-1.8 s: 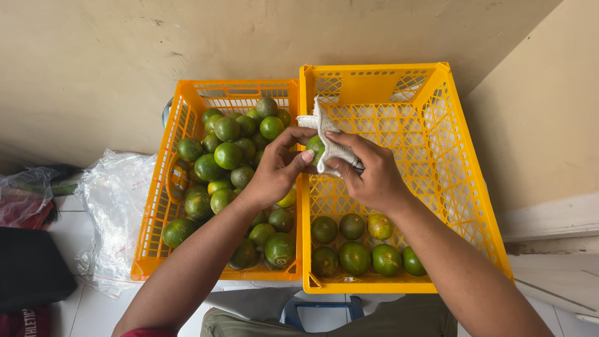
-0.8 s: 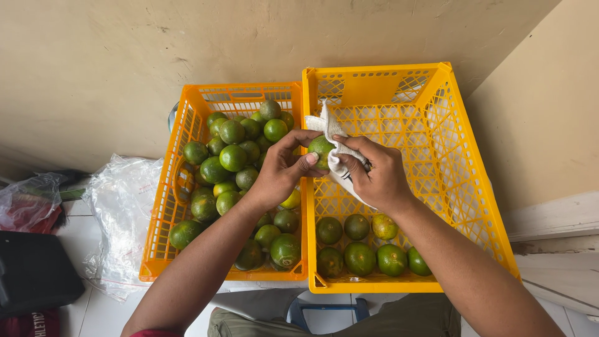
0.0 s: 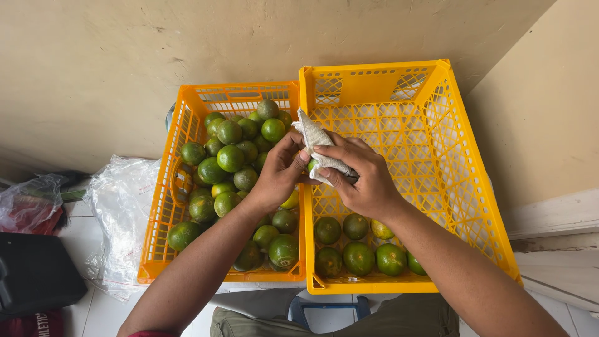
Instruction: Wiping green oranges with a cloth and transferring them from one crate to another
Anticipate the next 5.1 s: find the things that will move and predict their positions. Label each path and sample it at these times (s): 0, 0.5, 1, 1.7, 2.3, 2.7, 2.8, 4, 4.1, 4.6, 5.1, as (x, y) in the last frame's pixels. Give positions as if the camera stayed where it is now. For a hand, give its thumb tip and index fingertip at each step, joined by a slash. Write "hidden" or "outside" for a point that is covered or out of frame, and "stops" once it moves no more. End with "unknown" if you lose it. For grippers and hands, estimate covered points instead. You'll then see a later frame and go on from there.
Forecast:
white printed cloth: (320, 148) (325, 147) (328, 147) (322, 146) (327, 149) (333, 163) (330, 158) (332, 154) (334, 169) (334, 158) (333, 170)
green orange: (314, 161) (313, 153) (316, 150) (310, 155) (313, 151) (321, 154) (317, 154) (317, 151) stops
left hand: (308, 151)/(314, 145) (302, 147)/(314, 136) (306, 152)/(314, 135) (301, 143)/(311, 140) (303, 147)/(311, 136) (319, 159)/(324, 140) (306, 148)/(314, 137) (312, 155)/(313, 135) (311, 153)/(314, 137) (308, 151)/(324, 130) (315, 155)/(323, 131)
right hand: (322, 167)/(316, 148) (325, 165)/(320, 136) (331, 161)/(325, 135) (318, 169)/(313, 143) (320, 166)/(319, 137) (337, 154)/(327, 137) (328, 160)/(322, 142) (323, 163)/(322, 141) (332, 153)/(324, 139) (323, 164)/(325, 137) (334, 156)/(330, 135)

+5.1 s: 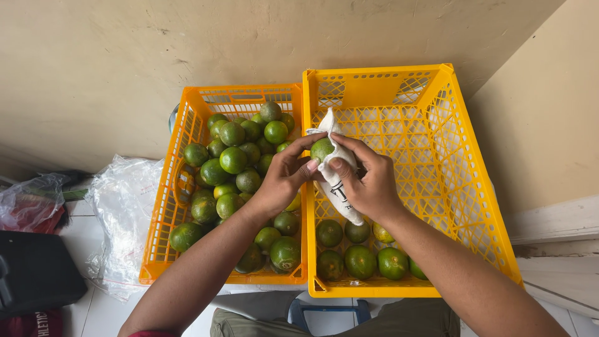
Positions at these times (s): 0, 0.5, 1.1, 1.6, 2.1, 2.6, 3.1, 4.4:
white printed cloth: (335, 173) (336, 161) (331, 157) (338, 159) (332, 153) (330, 153) (330, 155) (336, 173)
left hand: (317, 158)/(326, 133) (311, 154)/(318, 139) (315, 160)/(323, 144) (307, 150)/(321, 134) (309, 153)/(322, 136) (307, 150)/(323, 147) (305, 148)/(319, 147) (322, 168)/(331, 141)
right hand: (336, 159)/(333, 138) (326, 164)/(329, 137) (320, 170)/(321, 140) (332, 160)/(330, 135) (327, 161)/(324, 137) (318, 173)/(322, 139) (318, 173)/(322, 140) (345, 155)/(334, 135)

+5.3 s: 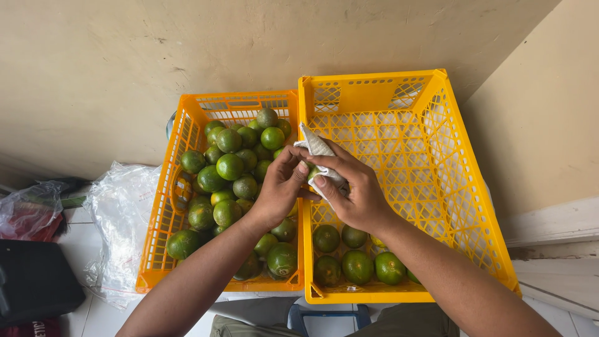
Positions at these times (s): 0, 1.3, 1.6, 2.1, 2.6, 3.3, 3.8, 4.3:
white printed cloth: (320, 155) (332, 183) (321, 178) (329, 185) (328, 182) (324, 155) (318, 152) (332, 122)
green orange: (314, 172) (323, 161) (311, 174) (318, 161) (316, 164) (306, 154) (300, 146) (256, 122)
left hand: (302, 162)/(312, 154) (318, 172)/(322, 149) (299, 158)/(312, 162) (302, 157)/(311, 148) (299, 158)/(313, 149) (313, 163)/(326, 158) (290, 148)/(300, 139) (241, 131)/(241, 116)
right hand: (319, 173)/(306, 155) (345, 161)/(329, 140) (314, 181)/(303, 154) (336, 158)/(321, 139) (327, 170)/(315, 141) (320, 171)/(306, 150) (314, 184)/(320, 132) (335, 157)/(330, 128)

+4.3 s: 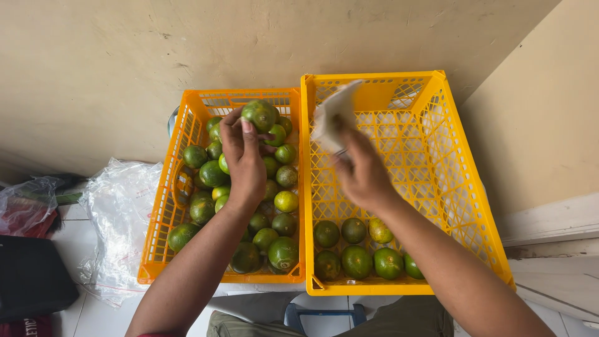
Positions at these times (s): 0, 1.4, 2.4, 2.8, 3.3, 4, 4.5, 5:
white printed cloth: (333, 117) (300, 151) (301, 162) (301, 162) (300, 162) (299, 152) (301, 142) (313, 148)
green orange: (259, 116) (380, 173) (404, 235) (408, 235) stops
left hand: (244, 124)/(244, 111) (348, 210)/(348, 196) (348, 245)/(352, 234) (346, 244)/(347, 235) (347, 243)/(348, 233) (340, 192)/(344, 193) (260, 158)/(234, 144) (264, 124)/(260, 137)
right hand: (336, 151)/(331, 124) (372, 176)/(372, 162) (401, 237)/(394, 223) (406, 235)/(398, 221) (404, 234)/(401, 219) (366, 185)/(368, 174) (272, 164)/(265, 148) (277, 185)/(267, 138)

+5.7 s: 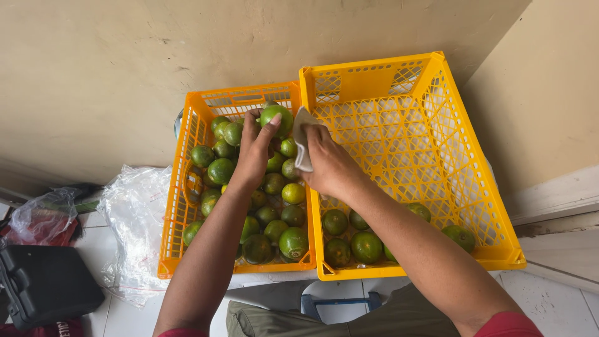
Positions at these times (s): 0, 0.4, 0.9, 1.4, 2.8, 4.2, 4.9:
white printed cloth: (303, 137) (330, 137) (337, 145) (351, 148) (329, 153) (337, 159) (336, 159)
green orange: (276, 121) (291, 120) (314, 133) (328, 146) (313, 138) stops
left hand: (276, 118)/(273, 115) (296, 130)/(284, 105) (322, 154)/(311, 115) (335, 168)/(325, 127) (305, 143)/(307, 126) (312, 145)/(312, 119) (312, 145)/(313, 121)
right hand: (300, 173)/(303, 125) (339, 118)/(339, 108) (335, 157)/(326, 115) (357, 116)/(365, 127) (327, 144)/(319, 117) (330, 142)/(326, 116) (335, 137)/(325, 122)

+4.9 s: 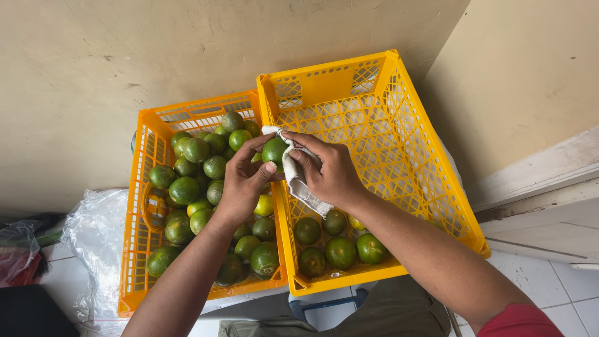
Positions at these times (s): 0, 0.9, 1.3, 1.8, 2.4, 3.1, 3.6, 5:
left hand: (273, 159)/(273, 132) (276, 163)/(277, 134) (270, 156)/(274, 132) (262, 152)/(273, 139) (270, 157)/(278, 141) (265, 156)/(273, 142) (260, 153)/(273, 144) (270, 156)/(278, 139)
right hand: (294, 149)/(283, 134) (285, 159)/(283, 131) (280, 165)/(279, 131) (288, 153)/(281, 132) (281, 170)/(279, 132) (283, 159)/(276, 132) (287, 153)/(275, 131) (282, 164)/(281, 127)

